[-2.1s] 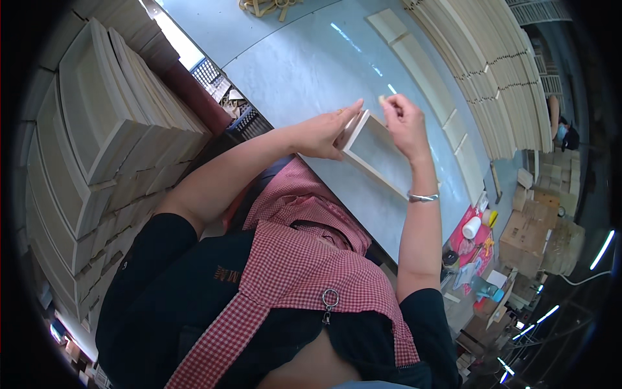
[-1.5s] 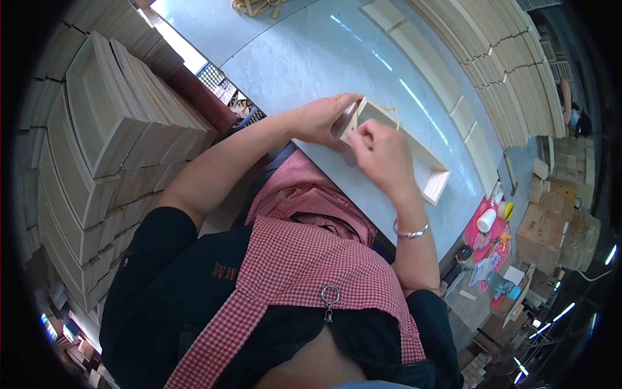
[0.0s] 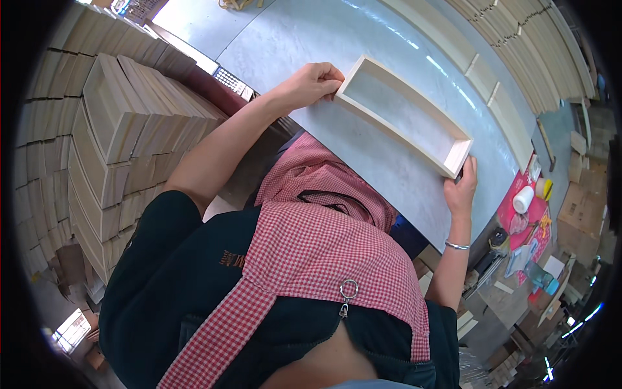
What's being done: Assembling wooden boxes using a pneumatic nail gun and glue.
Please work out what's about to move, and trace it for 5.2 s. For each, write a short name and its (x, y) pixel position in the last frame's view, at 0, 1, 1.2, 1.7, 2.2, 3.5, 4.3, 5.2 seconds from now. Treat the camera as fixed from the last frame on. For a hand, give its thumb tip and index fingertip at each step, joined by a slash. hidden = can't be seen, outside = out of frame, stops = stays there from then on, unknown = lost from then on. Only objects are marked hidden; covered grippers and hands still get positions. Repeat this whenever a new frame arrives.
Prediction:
rectangular wooden box frame: (404, 115) (430, 127) (426, 124) (425, 119) (446, 113) (420, 114) (406, 89) (407, 102)
white glue bottle with red nozzle: (523, 198) (523, 198) (523, 198) (523, 198) (523, 198) (490, 169) (417, 120) (447, 114)
left hand: (334, 93)/(343, 85) (362, 50)/(356, 73) (370, 58)/(362, 81) (359, 86)/(364, 82) (364, 62)/(374, 47) (388, 160)/(406, 137) (386, 167)/(397, 144) (384, 167)/(395, 145)
right hand: (453, 175)/(457, 152) (500, 153)/(475, 170) (489, 151)/(466, 169) (487, 158)/(463, 170) (498, 170)/(481, 159) (496, 180)/(500, 174) (408, 129)/(438, 110) (438, 117)/(468, 108)

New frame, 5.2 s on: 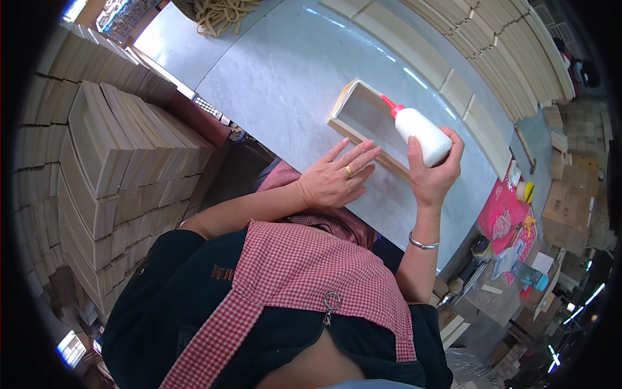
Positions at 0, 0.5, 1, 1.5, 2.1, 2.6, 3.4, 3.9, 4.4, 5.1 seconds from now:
rectangular wooden box frame: (381, 124) (388, 131) (396, 137) (397, 134) (398, 130) (391, 130) (397, 139) (391, 146) stops
white glue bottle with red nozzle: (421, 135) (457, 176) (472, 201) (462, 229) (387, 160) (418, 185) (460, 235) (507, 213) (505, 205) (505, 205)
wide wooden panel: hidden hidden hidden hidden hidden hidden hidden hidden (409, 349) (382, 343)
right hand: (411, 141)/(441, 129) (450, 177)/(474, 176) (467, 201)/(489, 204) (458, 231)/(479, 231) (382, 166)/(407, 155) (414, 187)/(437, 182) (460, 236)/(473, 238) (501, 213)/(505, 226) (495, 268)/(495, 263) (373, 334)/(364, 346)

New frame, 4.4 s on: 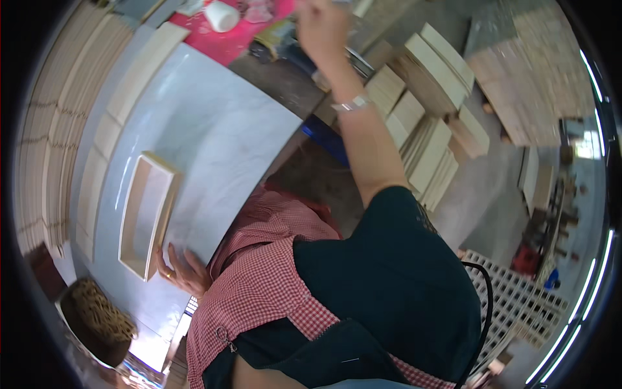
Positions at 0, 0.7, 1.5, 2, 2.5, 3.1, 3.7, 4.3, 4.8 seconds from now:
wide wooden panel: (431, 156) (439, 150) (135, 250) (142, 234) (151, 211) (153, 216) (164, 220) stops
narrow wooden strip: (370, 2) (370, 2) (370, 2) (370, 2) (370, 2) (370, 2) outside (420, 5) (129, 246)
left hand: (186, 251)/(173, 241) (183, 250)/(169, 240) (156, 268)/(147, 267) (153, 267)/(150, 266) (153, 269)/(151, 269) (155, 275)/(153, 275) (170, 310)/(157, 306) (140, 294)/(120, 291) (119, 270)/(115, 254)
right hand: (308, 14)/(306, 12) (423, 161)/(439, 170) (164, 187)/(120, 195) (170, 185)/(132, 187) (184, 155)/(167, 148) (198, 163)/(200, 164) (363, 9)/(369, 2) (394, 29)/(392, 31) (149, 192)/(137, 192)

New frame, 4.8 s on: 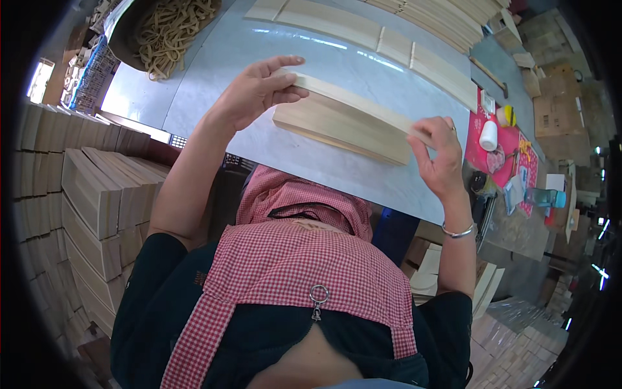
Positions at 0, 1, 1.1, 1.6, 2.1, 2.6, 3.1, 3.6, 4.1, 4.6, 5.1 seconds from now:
wide wooden panel: (342, 124) (342, 124) (342, 124) (342, 124) (342, 124) (343, 123) (342, 123) (329, 117) (330, 115) (334, 114) (337, 111)
narrow wooden strip: (358, 103) (356, 95) (354, 94) (349, 93) (351, 96) (356, 99) (361, 100) (362, 98) (369, 98) (374, 99) (377, 99)
left hand: (293, 72)/(302, 64) (292, 77)/(295, 70) (292, 75)/(295, 67) (290, 73)/(291, 73) (285, 78)/(286, 76) (278, 84)/(280, 82) (277, 86)/(280, 79) (368, 158)/(377, 133) (375, 154)/(380, 130) (379, 154)/(383, 132) (379, 155)/(402, 119)
right hand: (418, 133)/(418, 122) (414, 120)/(412, 115) (414, 118)/(412, 113) (414, 118)/(415, 118) (417, 123)/(415, 123) (413, 138)/(413, 134) (411, 138)/(413, 133) (400, 146)/(399, 148) (405, 147)/(406, 143) (401, 168)/(402, 166) (400, 167)/(401, 167)

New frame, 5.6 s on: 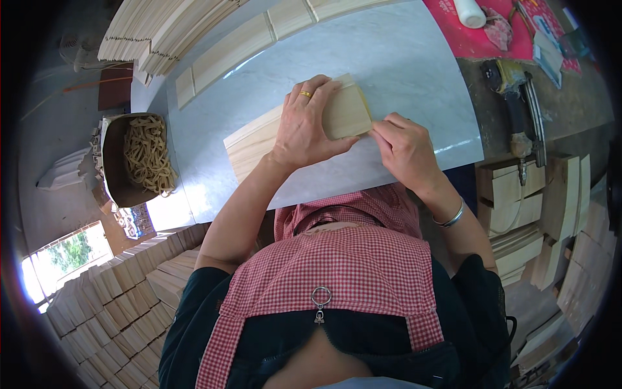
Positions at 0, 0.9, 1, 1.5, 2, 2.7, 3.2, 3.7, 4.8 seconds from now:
wide wooden panel: (275, 134) (274, 139) (273, 139) (277, 141) (284, 138) (295, 132) (296, 133) (299, 134) (302, 137)
narrow wooden strip: (274, 113) (274, 114) (274, 113) (274, 116) (282, 109) (288, 103) (290, 104) (292, 105) (296, 107)
yellow pneumatic nail gun: (510, 93) (510, 93) (510, 93) (510, 93) (514, 81) (438, 127) (427, 124) (422, 103) hidden
left hand: (350, 136)/(340, 87) (349, 135)/(330, 107) (349, 135)/(330, 108) (350, 134)/(330, 112) (357, 123)/(339, 100) (364, 121)/(346, 92) unknown
right hand: (382, 132)/(380, 131) (374, 128)/(368, 113) (381, 136)/(375, 124) (449, 107)/(457, 90) (513, 93)/(527, 86) (426, 156)/(438, 151) (408, 153)/(421, 150) (404, 133)/(418, 128) unknown

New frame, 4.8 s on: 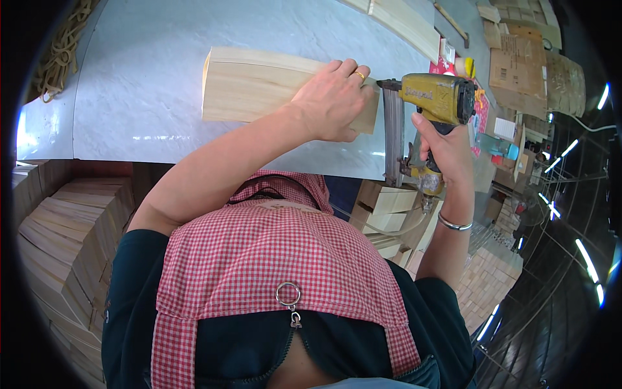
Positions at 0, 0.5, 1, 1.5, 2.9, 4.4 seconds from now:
rectangular wooden box frame: hidden (294, 125) (326, 110) (323, 113) (273, 92) (271, 99)
wide wooden panel: (275, 93) (296, 96) (333, 86) (331, 88) (298, 66) (298, 93)
narrow wooden strip: (292, 61) (306, 63) (344, 56) (343, 57) (303, 50) (285, 51)
yellow pneumatic nail gun: hidden (442, 134) (421, 139) (416, 134) (347, 110) (351, 44)
left hand: (353, 121)/(358, 89) (224, 105)/(237, 48) (278, 93)/(293, 42) (275, 96)/(301, 40) (272, 108)/(282, 36) (276, 61)/(261, 61)

